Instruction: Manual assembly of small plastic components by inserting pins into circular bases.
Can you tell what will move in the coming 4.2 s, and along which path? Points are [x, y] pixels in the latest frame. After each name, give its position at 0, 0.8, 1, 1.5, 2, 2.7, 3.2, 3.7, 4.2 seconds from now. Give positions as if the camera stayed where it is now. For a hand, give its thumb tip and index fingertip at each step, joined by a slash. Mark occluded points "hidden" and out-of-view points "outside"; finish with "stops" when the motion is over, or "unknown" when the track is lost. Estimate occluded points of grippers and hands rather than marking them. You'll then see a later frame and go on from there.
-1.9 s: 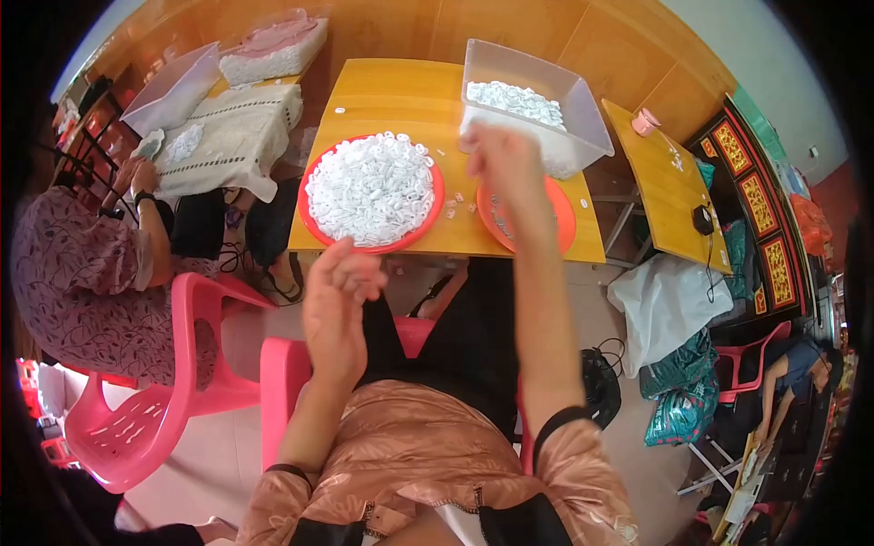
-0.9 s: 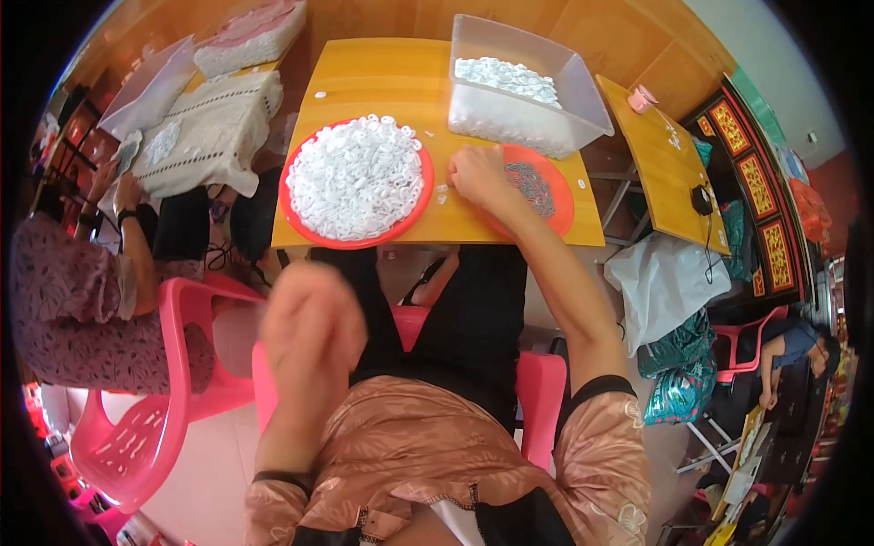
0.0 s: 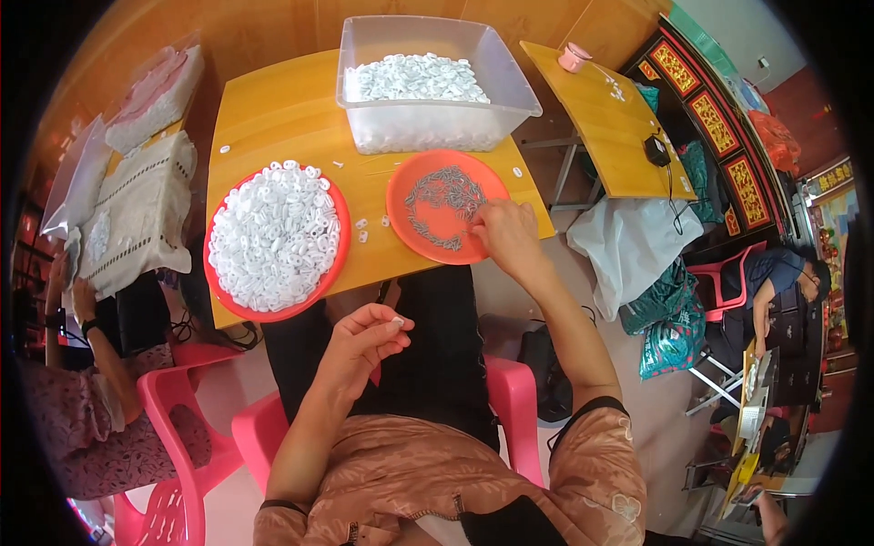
small white plastic base: [397, 321] [399, 309] hidden hidden hidden hidden [310, 337] stops
small metal pin: hidden hidden hidden hidden hidden hidden [321, 331] [316, 351] [318, 350]
left hand: [398, 324]/[399, 319] [396, 312]/[401, 306] [395, 294]/[401, 287] [442, 219]/[445, 220] [429, 223]/[426, 217] [355, 282]/[364, 286] [304, 343]/[310, 323] stops
right hand: [481, 226]/[487, 223] [471, 228]/[476, 223] [471, 219]/[476, 217] [457, 218]/[457, 221] [466, 216]/[465, 231] [376, 275]/[364, 277] [343, 335]/[336, 323] [329, 348]/[319, 332] [329, 344]/[325, 324]

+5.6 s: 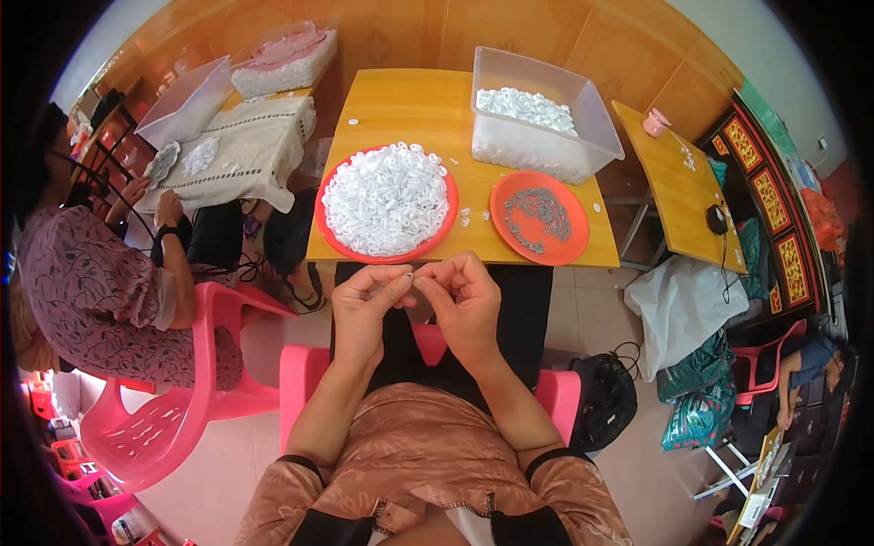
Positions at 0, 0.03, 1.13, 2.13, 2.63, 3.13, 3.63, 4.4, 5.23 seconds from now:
small white plastic base: [410, 277] [410, 275] [393, 263] [404, 270] [412, 276] hidden hidden hidden hidden
round white plastic cap: hidden hidden hidden [418, 268] [422, 263] [417, 265] [415, 270] [406, 286] [411, 281]
left hand: [408, 279]/[408, 267] [408, 279]/[408, 267] [386, 260]/[389, 254] [396, 269]/[402, 265] [404, 273]/[405, 267] [407, 274]/[406, 267] [411, 278]/[407, 272] [413, 296]/[428, 272] [411, 283]/[424, 268]
right hand: [426, 278]/[442, 279] [425, 278]/[439, 275] [433, 211]/[443, 207] [434, 269]/[425, 256] [443, 266]/[438, 254] [431, 272]/[433, 260] [432, 275]/[438, 263] [429, 285]/[452, 269] [424, 277]/[413, 286]

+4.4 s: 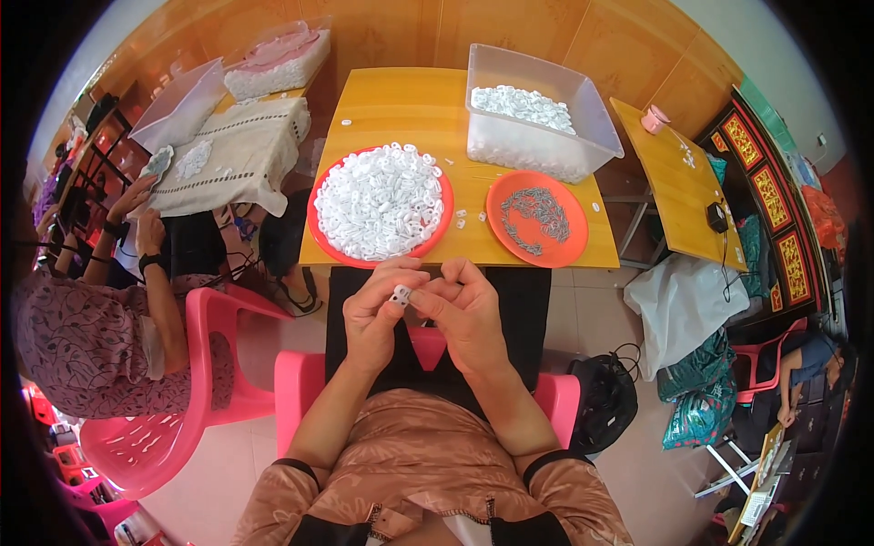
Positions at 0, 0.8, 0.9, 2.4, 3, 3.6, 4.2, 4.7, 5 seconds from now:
round white plastic cap: [400, 295] [405, 289] [405, 290] [405, 288] [410, 280] [408, 289] [413, 283] hidden hidden
left hand: [407, 306]/[422, 280] [406, 291]/[419, 275] [406, 293]/[420, 276] [398, 286]/[421, 274] [403, 283]/[420, 267] [408, 291]/[423, 275] [398, 282]/[405, 257] [362, 260]/[375, 255] [360, 260]/[372, 255]
right hand: [424, 293]/[448, 276] [419, 285]/[407, 294] [419, 285]/[408, 294] [403, 303]/[414, 285] [425, 286]/[416, 301] [436, 283]/[410, 302] [429, 278]/[417, 300] [524, 124]/[516, 134] [475, 215]/[482, 213]

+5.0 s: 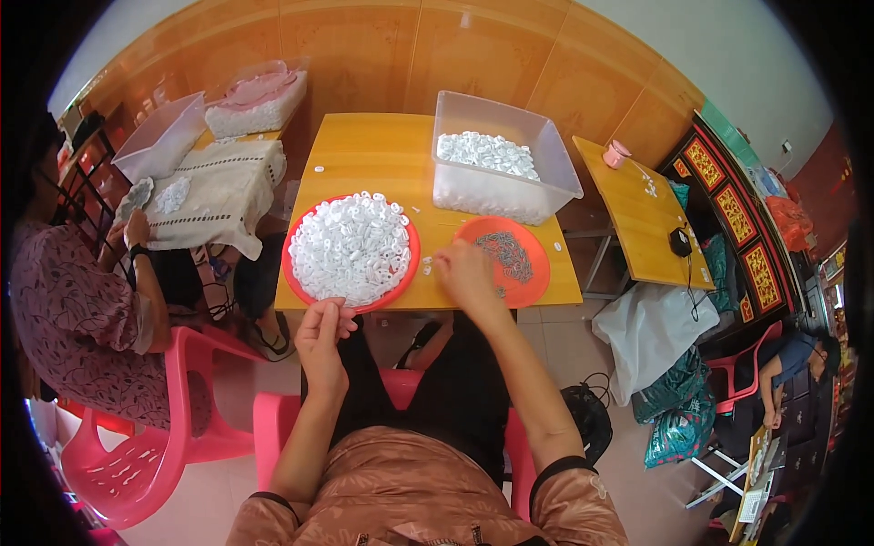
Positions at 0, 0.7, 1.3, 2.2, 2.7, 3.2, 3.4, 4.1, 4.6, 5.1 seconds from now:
small white plastic base: [426, 270] hidden hidden [399, 337] [411, 343] [397, 331] [388, 328] [385, 327] [387, 329] [394, 329]
left hand: [332, 305]/[344, 300] [357, 313]/[367, 311] [386, 327]/[393, 320] [391, 336]/[396, 333] [406, 342]/[411, 338] [392, 331]/[399, 326] [384, 327]/[388, 322] [382, 328]/[384, 325] [384, 329]/[387, 327] [391, 332]/[392, 327]
right hand: [440, 260]/[447, 258] [434, 313]/[437, 310] [428, 312]/[429, 305] [516, 276]/[521, 276] [510, 272]/[513, 272] [443, 323]/[441, 318] [411, 337]/[405, 328] [408, 331]/[401, 316] [408, 336]/[402, 316] [411, 334]/[421, 319]

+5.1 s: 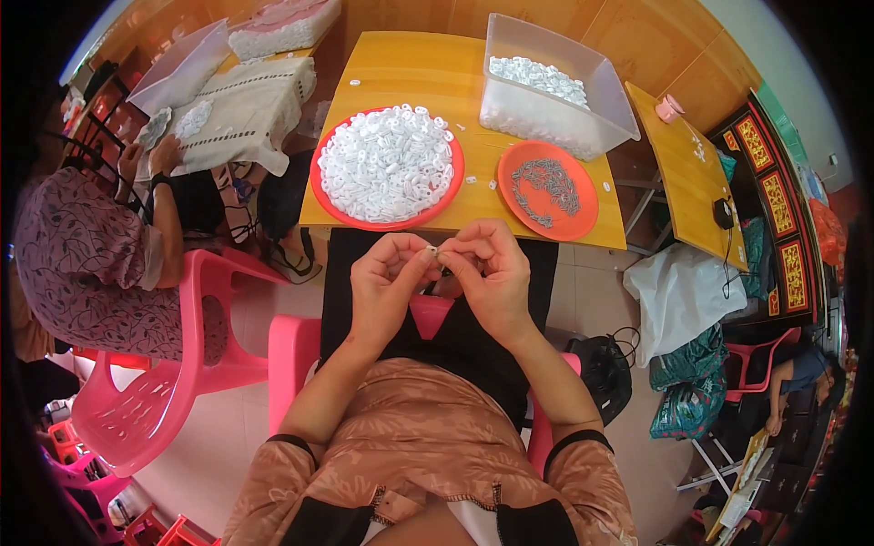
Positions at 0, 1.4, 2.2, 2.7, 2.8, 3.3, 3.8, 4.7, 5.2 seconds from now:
small white plastic base: [432, 250] [381, 222] [403, 235] [402, 234] [402, 234] [406, 236] hidden hidden hidden
round white plastic cap: hidden hidden [422, 234] [421, 235] [421, 236] [417, 236] [423, 237] [426, 241] [405, 265]
left hand: [429, 253]/[430, 248] [374, 219]/[376, 217] [402, 235]/[404, 234] [400, 236]/[404, 234] unknown
right hand: [451, 257]/[464, 241] [421, 192]/[433, 189] [439, 233]/[425, 235] [434, 237]/[424, 235] [432, 238]/[423, 236] [432, 243]/[429, 237] [437, 244]/[433, 238] [446, 242]/[438, 244] [425, 262]/[416, 273]

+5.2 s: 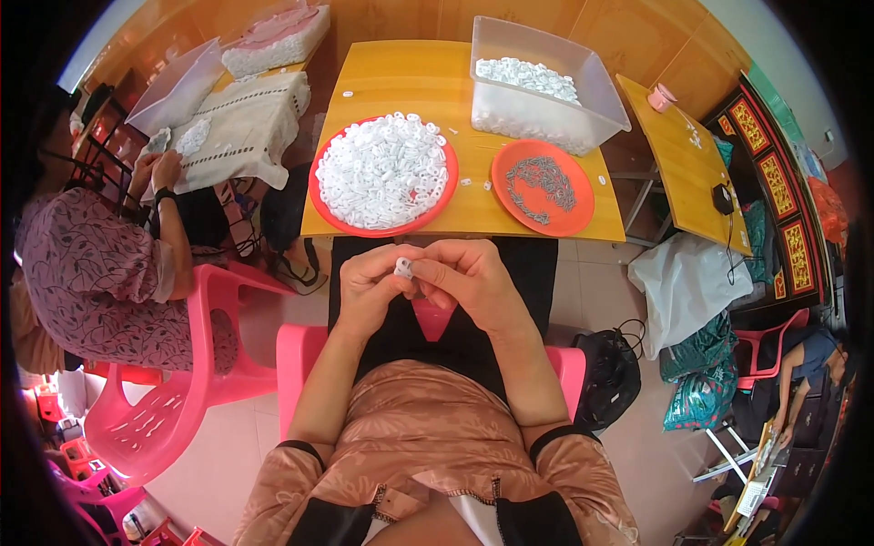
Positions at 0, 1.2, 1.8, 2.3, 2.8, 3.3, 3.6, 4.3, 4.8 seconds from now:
round white plastic cap: [403, 268] [403, 262] [397, 256] [406, 250] [412, 251] [427, 245] [446, 242] [568, 80] hidden
left hand: [415, 280]/[422, 252] [393, 265]/[425, 241] [383, 253]/[415, 236] [398, 248]/[415, 229] [416, 253]/[433, 245] [431, 252]/[444, 234] [434, 249]/[436, 217] [403, 242]/[408, 228] [377, 235]/[383, 224]
right hand: [421, 264]/[413, 275] [405, 276]/[425, 269] [398, 274]/[411, 261] [422, 248]/[418, 270] [431, 251]/[419, 278] [444, 244]/[435, 273] [460, 231]/[455, 255] [573, 88]/[563, 107] [477, 183]/[482, 182]

